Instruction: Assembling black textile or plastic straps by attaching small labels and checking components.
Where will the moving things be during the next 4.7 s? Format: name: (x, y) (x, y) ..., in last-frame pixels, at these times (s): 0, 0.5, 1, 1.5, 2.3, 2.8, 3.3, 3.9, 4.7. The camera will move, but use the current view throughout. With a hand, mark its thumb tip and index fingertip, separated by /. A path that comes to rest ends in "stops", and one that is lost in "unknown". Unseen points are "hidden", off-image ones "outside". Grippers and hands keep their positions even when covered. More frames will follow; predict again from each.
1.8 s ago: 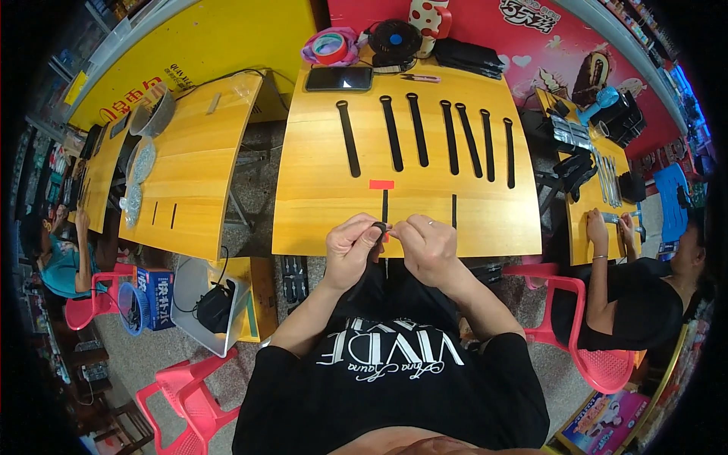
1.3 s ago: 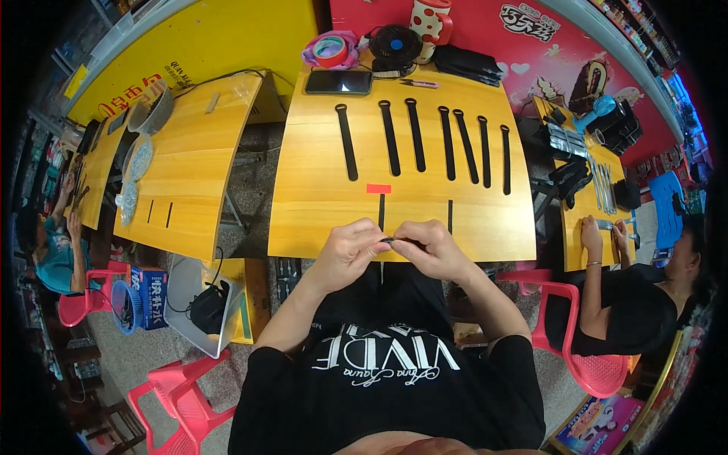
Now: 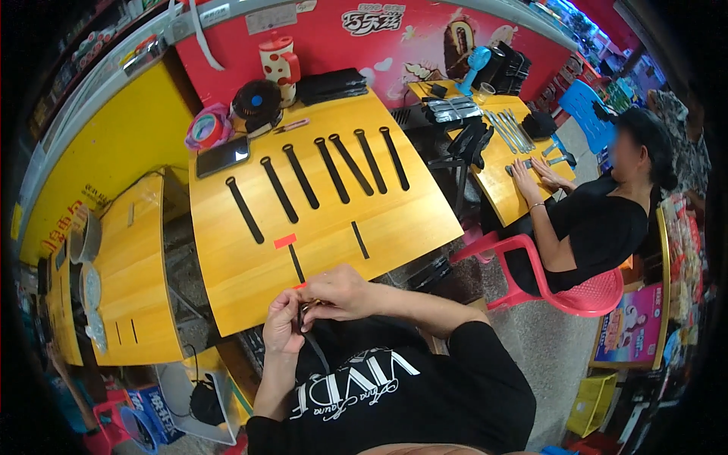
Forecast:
black strap with gray printed side: (311, 339) (311, 337) (191, 370) (255, 351) (285, 332) (293, 332) (281, 344) (296, 329) (283, 334)
black strap with gray printed side: (311, 339) (312, 337) (259, 303) (220, 218) (233, 220) stops
black strap: (311, 339) (311, 337) (191, 370) (255, 351) (285, 332) (293, 332) (281, 344) (296, 329) (283, 334)
small thin metal pick tool: hidden hidden hidden hidden (282, 296) (291, 291) (291, 299) (290, 290) (290, 278)
left hand: (287, 294)/(294, 295) (278, 298)/(287, 298) (142, 359)/(146, 356) (211, 325)/(219, 311) (264, 294)/(277, 293) (276, 292)/(287, 291) (279, 299)/(288, 301) (292, 303)/(301, 308) (277, 290)/(289, 290)
right hand: (311, 308)/(312, 293) (322, 320)/(322, 310) (312, 284)/(321, 282) (234, 246)/(232, 243) (295, 299)/(288, 295) (312, 298)/(297, 289) (310, 304)/(298, 289) (309, 300)/(297, 285) (309, 284)/(295, 275)

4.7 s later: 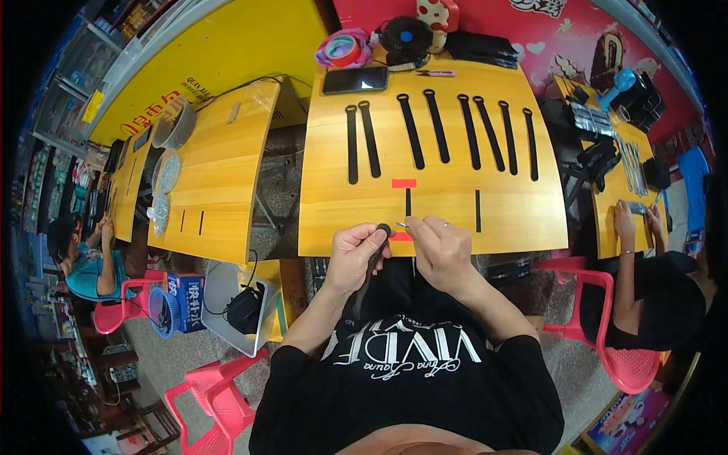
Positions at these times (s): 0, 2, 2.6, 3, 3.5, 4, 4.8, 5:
black strap with gray printed side: (367, 276) (376, 296) (376, 291) (382, 294) (348, 274) (200, 200) (321, 147) (322, 143)
black strap: (367, 276) (381, 294) (385, 290) (389, 291) (379, 256) (577, 191) (546, 201) (546, 203)
small thin metal pick tool: (403, 224) hidden hidden hidden hidden hidden hidden (546, 215)
left hand: (381, 231)/(392, 235) (395, 248)/(393, 248) (387, 239)/(388, 241) (390, 259)/(390, 251) (331, 212)/(332, 223) (161, 175)/(167, 171) (311, 172)/(313, 173) (313, 170)/(314, 173)
right hand: (418, 237)/(410, 223) (405, 246)/(410, 251) (411, 255)/(425, 250) (403, 286)/(418, 272) (397, 287)/(423, 278) (618, 188)/(617, 192) (525, 227)/(534, 228) (545, 225)/(546, 214)

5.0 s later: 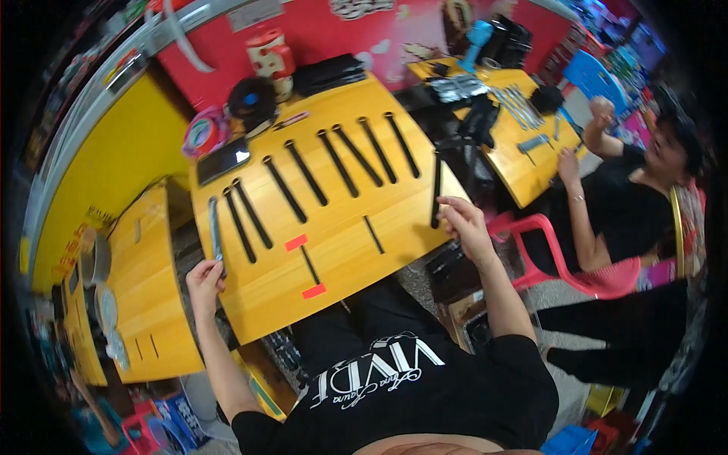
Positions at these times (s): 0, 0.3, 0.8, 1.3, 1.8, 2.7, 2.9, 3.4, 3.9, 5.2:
black strap with gray printed side: (215, 235) (215, 237) (217, 232) (213, 237) (213, 237) (214, 229) (226, 278) (309, 330) (343, 266) (334, 241)
small thin metal pick tool: (439, 202) (471, 184) (393, 151) (326, 129) (286, 124) (295, 121) stops
left hand: (218, 264)/(221, 266) (215, 261)/(219, 262) (220, 264)/(218, 257) (245, 255)/(241, 247) (251, 257)/(247, 249) (216, 319)/(215, 315) (230, 341)/(229, 336) (292, 325)/(305, 313) (301, 278)/(303, 271) (297, 265)/(291, 263)
right hand: (443, 212)/(442, 199) (473, 201)/(467, 183) (426, 237)/(424, 234) (333, 130)/(334, 128) (300, 121)/(300, 117) (224, 280)/(225, 263) (257, 324)/(250, 308) (366, 327)/(354, 320) (394, 235)/(392, 235) (381, 216)/(380, 216)

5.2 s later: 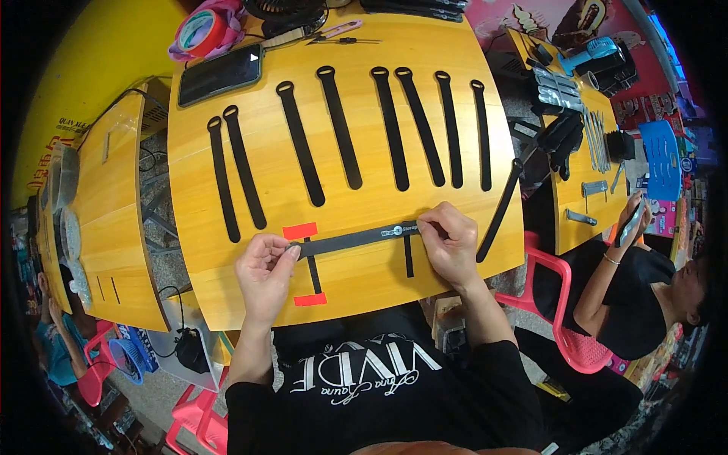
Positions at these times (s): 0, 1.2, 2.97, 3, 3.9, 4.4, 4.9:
black strap with gray printed side: (223, 180) (223, 180) (223, 180) (217, 174) (263, 360) (310, 355) (355, 261)
left hand: (295, 250)/(287, 245) (299, 239)/(293, 241) (238, 204)/(233, 205) (231, 197)/(225, 198) (289, 341)/(280, 320) (282, 334)/(286, 327) (290, 261)/(293, 264)
right hand: (424, 221)/(424, 221) (425, 216)/(426, 217) (412, 249)/(427, 217) (413, 248)/(429, 218) (324, 350)/(314, 365) (395, 328)/(392, 328) (427, 244)/(424, 241)

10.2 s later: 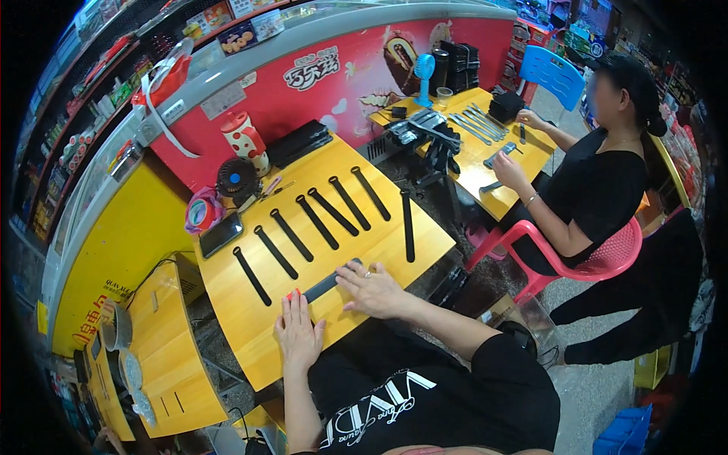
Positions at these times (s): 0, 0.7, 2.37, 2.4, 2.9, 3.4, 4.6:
black strap with gray printed side: (251, 276) (251, 276) (310, 323) (312, 319) (327, 293) stops
left hand: (323, 323)/(301, 298) (346, 312)/(331, 284) (298, 338)/(296, 332) (296, 335)/(294, 330) (293, 322)/(300, 326) stops
right hand: (344, 310)/(340, 279) (364, 264)/(361, 252) (362, 296)/(361, 300) (366, 292)/(364, 296) (373, 266)/(372, 265) stops

